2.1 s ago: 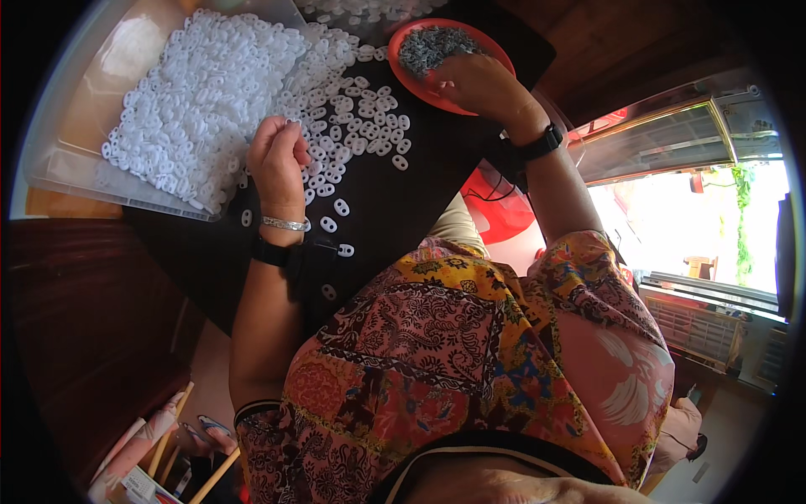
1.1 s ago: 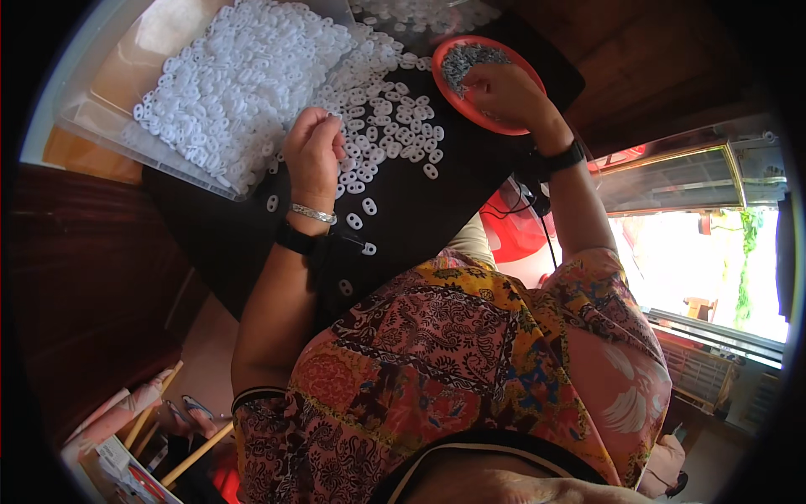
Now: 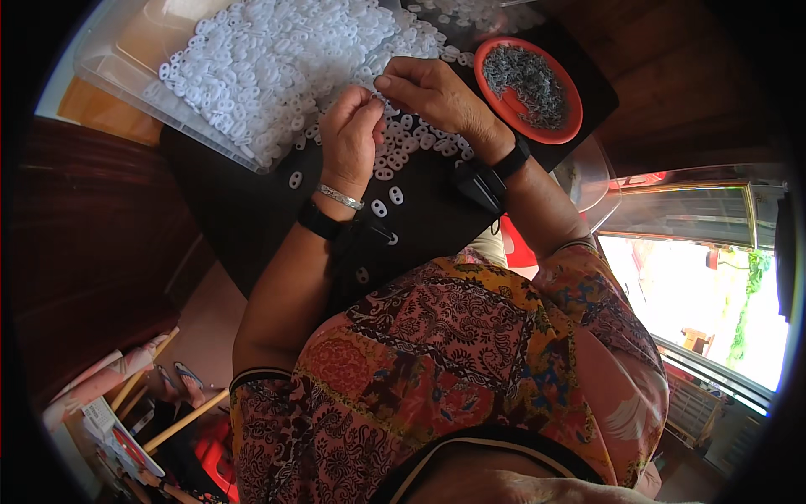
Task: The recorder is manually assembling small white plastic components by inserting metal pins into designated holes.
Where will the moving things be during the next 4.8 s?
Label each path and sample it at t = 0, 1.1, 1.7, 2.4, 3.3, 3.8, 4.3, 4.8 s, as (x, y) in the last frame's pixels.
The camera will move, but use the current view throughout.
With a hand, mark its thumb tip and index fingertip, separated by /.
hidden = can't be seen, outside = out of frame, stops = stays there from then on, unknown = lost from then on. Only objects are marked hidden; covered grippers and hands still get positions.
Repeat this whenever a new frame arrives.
white oval plastic piece: (377, 97) (379, 101) (377, 100) (378, 101) (383, 102) (342, 91) (347, 95) (347, 96)
left hand: (375, 99)/(381, 108) (377, 103)/(381, 114) (377, 102)/(381, 114) (377, 103)/(381, 113) (378, 106)/(380, 120) (341, 91)/(346, 97) (345, 96)/(356, 101) (344, 96)/(350, 97)
right hand: (380, 84)/(386, 95) (380, 90)/(384, 97) (382, 90)/(385, 91) (384, 96)/(383, 97) (389, 97)/(385, 91) (388, 135)/(383, 121) (374, 110)/(373, 97) (382, 111)/(383, 93)

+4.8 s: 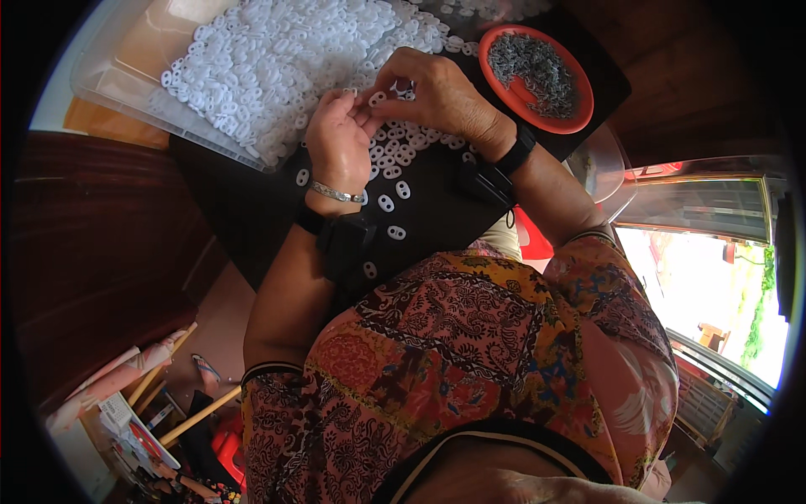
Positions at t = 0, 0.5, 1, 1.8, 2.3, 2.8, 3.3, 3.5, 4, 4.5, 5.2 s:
white oval plastic piece: (350, 92) (349, 90) (356, 90) (363, 91) (367, 96) (371, 97) (369, 98) (371, 98) (368, 98) (362, 95) hidden
white oval plastic piece: (378, 98) (377, 92) (374, 92) (378, 75) (374, 77) (376, 81) (374, 83) (374, 84) (369, 90) (369, 87) (375, 94)
left hand: (346, 92)/(353, 92) (345, 92)/(352, 91) (349, 93)/(355, 90) (356, 92)/(368, 97) (362, 96)/(373, 98) (367, 98)/(374, 106) (366, 98)/(373, 106) (369, 100)/(374, 107) (365, 99)/(373, 105) (358, 93)/(375, 96) (358, 90)/(372, 106)
right hand: (386, 105)/(386, 87) (387, 98)/(388, 80) (382, 97)/(382, 81) (384, 83)/(379, 72) (387, 77)/(373, 70) (387, 81)/(376, 73) (385, 84)/(373, 80) (385, 83)/(372, 79) (380, 91)/(368, 81) (377, 107)/(368, 79) (375, 120)/(363, 88)

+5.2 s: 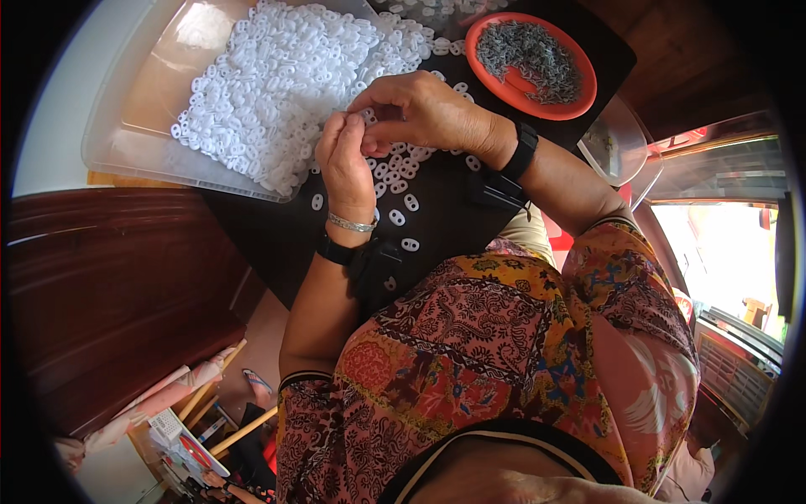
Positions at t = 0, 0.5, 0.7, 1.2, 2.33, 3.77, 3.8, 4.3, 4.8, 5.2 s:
white oval plastic piece: hidden hidden hidden hidden hidden hidden hidden (382, 93) (371, 117) (365, 113)
left hand: (352, 114)/(368, 126) (354, 116)/(373, 126) (355, 118)/(374, 127) (354, 119)/(372, 128) (350, 111)/(365, 119) (353, 114)/(364, 121) (353, 114)/(365, 120) (360, 112)/(370, 119) (357, 112)/(384, 121) (354, 112)/(367, 113)
right hand: (372, 140)/(355, 112) (374, 132)/(362, 113) (375, 133)/(365, 118) (373, 133)/(370, 123) (403, 100)/(407, 95) (417, 97)/(416, 92) (417, 97)/(416, 91) (390, 93)/(383, 86) (377, 112)/(370, 105) (380, 114)/(372, 103)

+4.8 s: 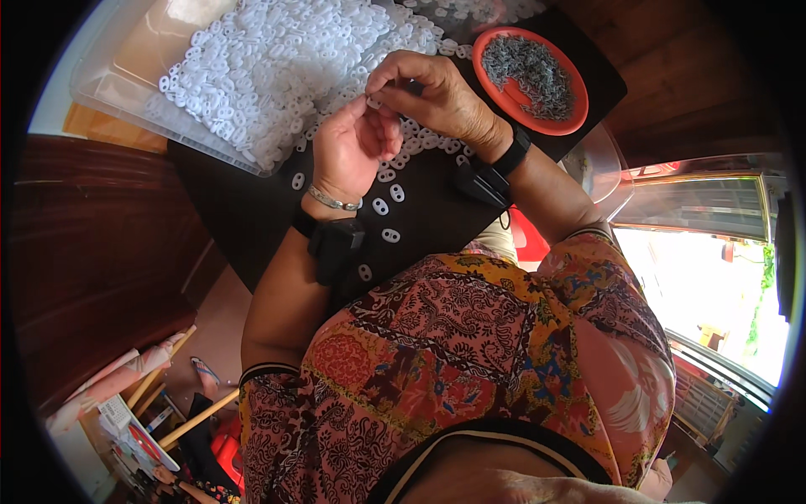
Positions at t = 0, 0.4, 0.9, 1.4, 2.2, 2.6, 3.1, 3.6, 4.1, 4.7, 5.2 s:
white oval plastic piece: (373, 101) (366, 97) (363, 96) (367, 97) (374, 99) (372, 97) (372, 97) (357, 91) (363, 94) stops
small metal pin: hidden hidden hidden hidden hidden hidden hidden (366, 68) (361, 90) stops
left hand: (359, 94)/(384, 108) (355, 93)/(368, 98) (362, 98)/(371, 104) (366, 98)/(375, 107) (367, 97)/(376, 107) (366, 97)/(376, 105) (363, 96)/(374, 105) (358, 92)/(365, 97) (362, 94)/(369, 102) (364, 99)/(371, 108) (364, 97)/(372, 108)
right hand: (380, 97)/(375, 89) (382, 100)/(376, 88) (379, 106)/(376, 95) (420, 86)/(414, 74) (523, 82)/(523, 80) (509, 86)/(506, 83) (510, 81)/(511, 76) (371, 67)/(369, 67) (364, 84)/(369, 88) stops

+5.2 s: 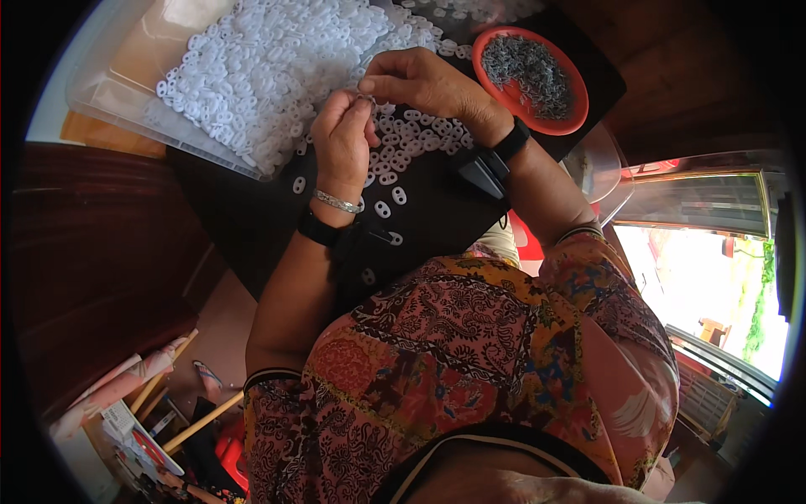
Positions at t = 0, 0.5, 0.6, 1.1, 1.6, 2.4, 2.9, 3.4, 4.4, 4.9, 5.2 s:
white oval plastic piece: (365, 98) (367, 100) (368, 101) (344, 96) (321, 92) (327, 91) (327, 93) (332, 96) (346, 99) stops
left hand: (365, 98)/(373, 109) (367, 101)/(373, 114) (368, 102)/(374, 115) (376, 105)/(384, 118) (321, 92)/(332, 98) (323, 91)/(336, 94) (325, 92)/(333, 97) (328, 97)/(341, 102) (340, 98)/(351, 105) stops
right hand: (367, 88)/(369, 92) (376, 94)/(368, 87) (376, 96)/(371, 90) (378, 100)/(383, 105) (374, 120)/(375, 110) (379, 143)/(373, 130) (383, 148)/(380, 137) (355, 89)/(355, 89) (364, 78)/(358, 76) (363, 86)/(353, 79) (362, 86)/(351, 81)

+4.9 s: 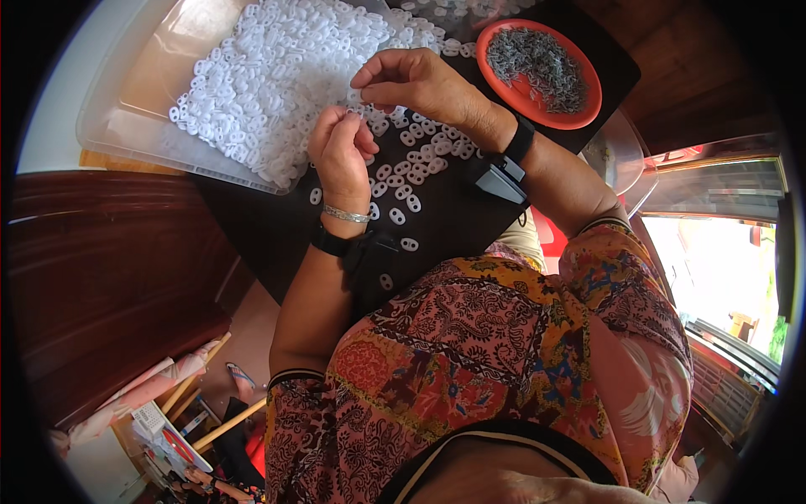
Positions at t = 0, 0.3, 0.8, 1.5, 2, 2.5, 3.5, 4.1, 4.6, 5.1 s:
white oval plastic piece: (353, 111) (352, 112) (352, 115) (351, 119) (350, 113) (351, 107) (391, 190) (420, 264) (417, 296) (416, 303)
white oval plastic piece: (354, 96) (353, 99) (356, 98) (352, 109) (353, 101) (350, 93) (390, 177) (425, 258) (416, 287) (414, 297)
right hand: (366, 98)/(356, 91) (364, 98)/(354, 93) (367, 95)/(355, 91) (363, 119)/(356, 105) (363, 125)/(353, 98) (366, 111)/(347, 93) (399, 210)/(382, 173) (435, 276)/(419, 251) (432, 301)/(411, 283) (430, 313)/(410, 300)

